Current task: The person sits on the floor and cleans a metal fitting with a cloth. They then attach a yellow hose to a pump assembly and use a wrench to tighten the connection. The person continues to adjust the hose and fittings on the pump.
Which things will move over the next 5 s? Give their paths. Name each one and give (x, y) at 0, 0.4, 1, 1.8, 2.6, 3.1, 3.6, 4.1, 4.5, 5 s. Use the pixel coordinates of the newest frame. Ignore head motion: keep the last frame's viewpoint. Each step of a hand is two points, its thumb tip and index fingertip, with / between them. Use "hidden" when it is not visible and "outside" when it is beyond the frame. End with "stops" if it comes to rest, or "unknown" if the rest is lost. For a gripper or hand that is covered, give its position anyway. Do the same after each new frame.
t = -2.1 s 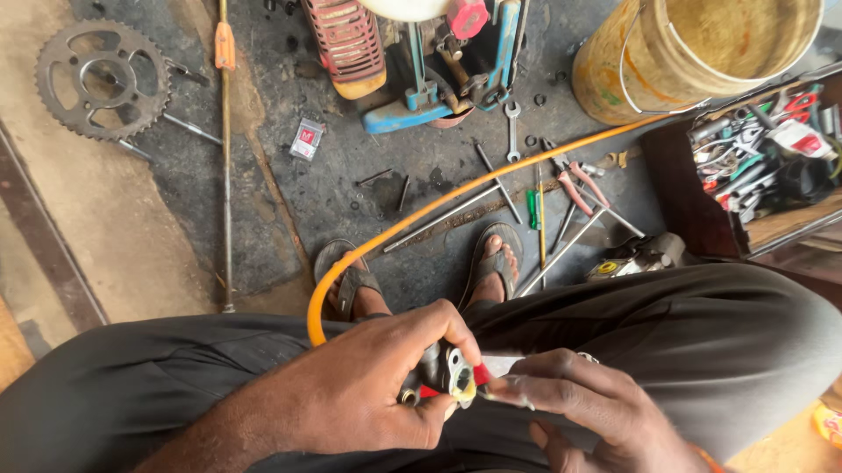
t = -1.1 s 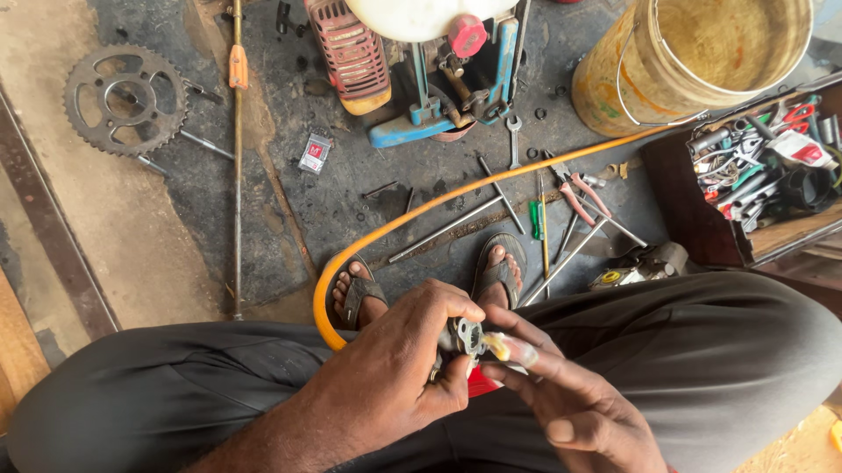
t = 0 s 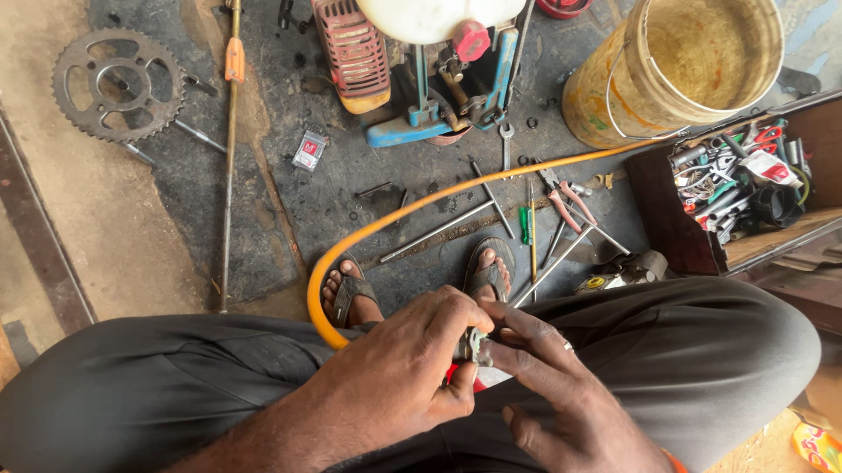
metal pump fitting: (470, 348) (445, 349) (340, 223) (300, 184) (332, 170) (349, 177) (355, 175) (362, 188) (374, 207) (375, 217)
yellow hose: (379, 225) (382, 219) (412, 233) (362, 216) (384, 188) (399, 169) (405, 188) (400, 239) (398, 274) (387, 294)
dark blue cloth: hidden hidden (421, 347) hidden hidden hidden hidden (436, 263) (452, 271) (437, 235)
left hand: (473, 375)/(475, 329) (454, 371)/(459, 311) (351, 229)/(338, 189) (315, 192)/(296, 160) (348, 185)/(331, 155) (367, 186)/(348, 154) (372, 177)/(357, 151) (361, 185)/(355, 167) (357, 181)/(363, 180) (362, 193)/(362, 186)
right hand: (517, 418)/(478, 348) (601, 385)/(553, 320) (450, 354)/(450, 290) (440, 274)/(445, 251) (444, 288)/(448, 269) (448, 299)/(451, 275) (434, 279)/(441, 255) (445, 277)/(433, 258) (452, 261)/(462, 224) (454, 228)/(469, 211)

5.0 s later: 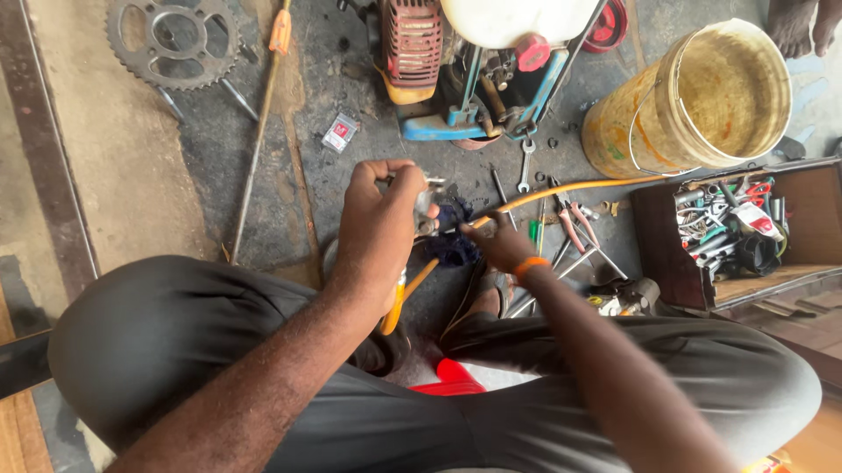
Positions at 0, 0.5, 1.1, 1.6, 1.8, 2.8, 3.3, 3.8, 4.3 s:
metal pump fitting: (424, 200) (420, 190) (389, 167) (378, 150) (382, 163) (451, 211) (500, 218) (589, 117) (514, 104)
yellow hose: (424, 276) (425, 260) (422, 247) (424, 249) (425, 254) (414, 312) (445, 315) (511, 280) (512, 224)
dark blue cloth: (451, 234) (466, 238) (540, 212) (437, 327) (423, 331) (417, 337) stops
left hand: (418, 174)/(414, 169) (412, 169)/(409, 161) (381, 146)/(378, 138) (357, 119)/(360, 125) (366, 132)/(368, 137) (436, 178)/(448, 177) (490, 131)/(477, 175) (476, 133)/(484, 159) (499, 134)/(518, 160)
right hand: (467, 230)/(481, 217) (486, 233)/(474, 218) (570, 216)/(566, 199) (436, 294)/(454, 283) (426, 332)/(425, 311) (456, 259)/(455, 180) (498, 248)/(494, 174) (576, 148)/(574, 97) (526, 137)/(522, 111)

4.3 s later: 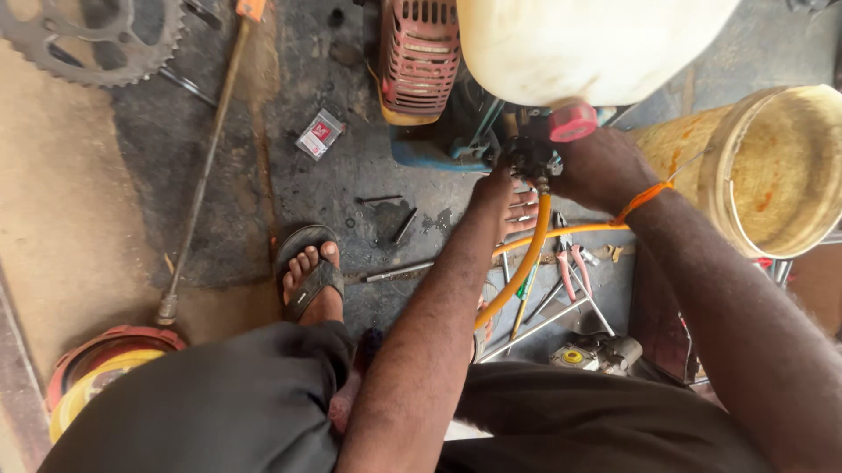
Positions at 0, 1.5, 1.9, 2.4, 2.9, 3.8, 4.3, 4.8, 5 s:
metal pump fitting: (533, 155) (536, 137) (533, 140) (532, 129) (537, 128) (527, 132) stops
yellow hose: (503, 298) (499, 274) (508, 277) (498, 265) (509, 260) (444, 292) stops
dark blue cloth: (370, 347) (370, 347) (370, 347) (370, 347) (370, 347) (487, 294) (619, 235) (550, 220) (635, 258)
left hand: (509, 155)/(525, 185) (521, 165)/(529, 176) (514, 156)/(496, 175) (546, 140)/(549, 168) (547, 135)/(560, 161) (445, 109)/(433, 127) (587, 186)/(583, 178) (547, 199)/(569, 186) (648, 310)/(644, 275)
right hand: (539, 183)/(541, 148) (558, 146)/(576, 140) (567, 152)/(584, 146) (571, 121)/(578, 136) (575, 113)/(574, 129) (372, 383)/(375, 352) (635, 298)/(603, 248) (656, 427)/(580, 341) (699, 367)/(615, 286)

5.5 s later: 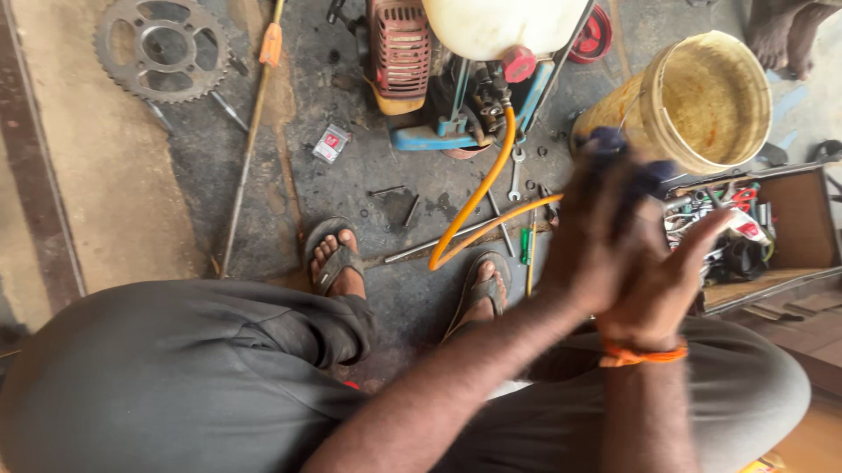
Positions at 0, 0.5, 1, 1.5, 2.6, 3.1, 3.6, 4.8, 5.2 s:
dark blue cloth: (618, 171) (642, 199) (419, 93) (319, 185) hidden (386, 135) (468, 140) (267, 160) (322, 206)
long dark bolt: (388, 191) (388, 191) (388, 191) (388, 191) (388, 191) (388, 191) (388, 191) (388, 191) (345, 183)
long dark bolt: (410, 210) (410, 210) (410, 210) (410, 210) hidden hidden hidden (538, 144) (548, 117)
left hand: (653, 196)/(635, 150) (629, 159)/(620, 166) (385, 42)/(400, 62) (327, 174)/(317, 173) (346, 192)/(331, 195) (365, 83)/(377, 108) (480, 123)/(465, 113) (280, 151)/(265, 153) (350, 207)/(328, 198)
right hand: (728, 220)/(634, 179) (568, 211)/(579, 177) (541, 219)/(544, 178) (412, 226)/(429, 230) (505, 198)/(505, 205) (556, 149)/(553, 149) (486, 182)/(488, 175) (571, 157)/(551, 171) (584, 140)/(576, 153)

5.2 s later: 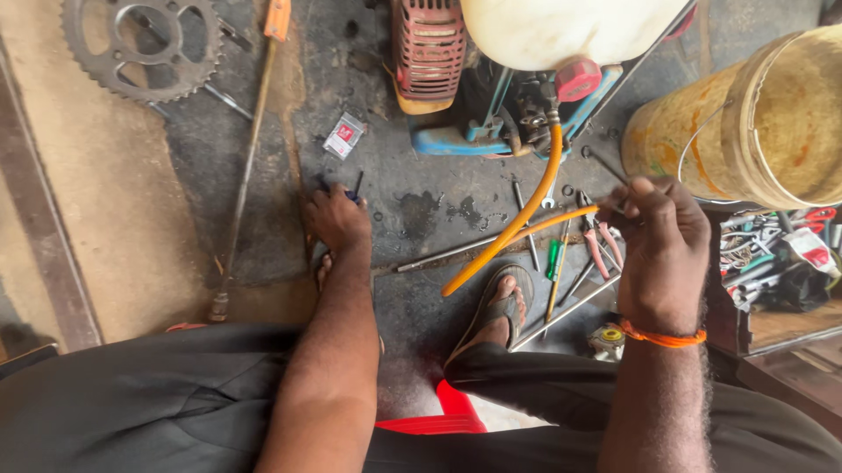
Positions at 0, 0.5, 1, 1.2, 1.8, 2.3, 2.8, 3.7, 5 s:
dark blue cloth: (335, 194) (394, 154) (530, 159) (575, 142) (527, 174) (488, 149) (305, 125) (305, 170) (305, 170)
long dark bolt: (358, 185) (421, 170) (571, 132) hidden hidden hidden hidden hidden hidden
long dark bolt: (608, 167) (598, 170) (587, 173) hidden hidden hidden (583, 173) (540, 161) (538, 157)
left hand: (365, 199)/(342, 188) (385, 126)/(387, 133) (558, 137)/(546, 133) (627, 159)/(606, 151) (529, 118)/(529, 132) (513, 134)/(492, 112) (310, 105)/(299, 113) (511, 113)/(517, 144) (531, 143)/(528, 146)
right hand: (647, 183)/(634, 198) (554, 198)/(551, 196) (591, 192)/(603, 186) (610, 200)/(624, 191) (569, 209)/(581, 204) (527, 212)/(515, 223) (588, 194)/(572, 200) (561, 182)/(558, 184) (544, 189)/(542, 178)

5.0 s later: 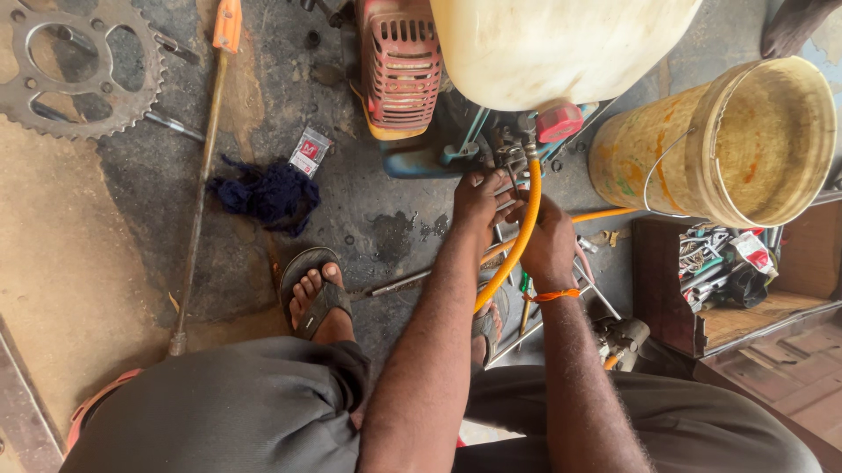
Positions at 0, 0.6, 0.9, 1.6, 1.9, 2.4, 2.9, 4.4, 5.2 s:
left hand: (505, 162)/(501, 164) (501, 128)/(507, 148) (511, 126)/(515, 152) (513, 128)/(512, 143) (515, 128)/(512, 144) (515, 125)/(517, 143) (513, 123)/(517, 149) (516, 127)/(522, 158) (498, 113)/(476, 117)
right hand: (519, 210)/(516, 197) (527, 212)/(520, 206) (526, 184)/(543, 177) (500, 165)/(524, 150) (502, 163)/(526, 167) (497, 166)/(517, 162) (511, 199)/(504, 195) (506, 181)/(502, 184) (498, 170)/(488, 183)

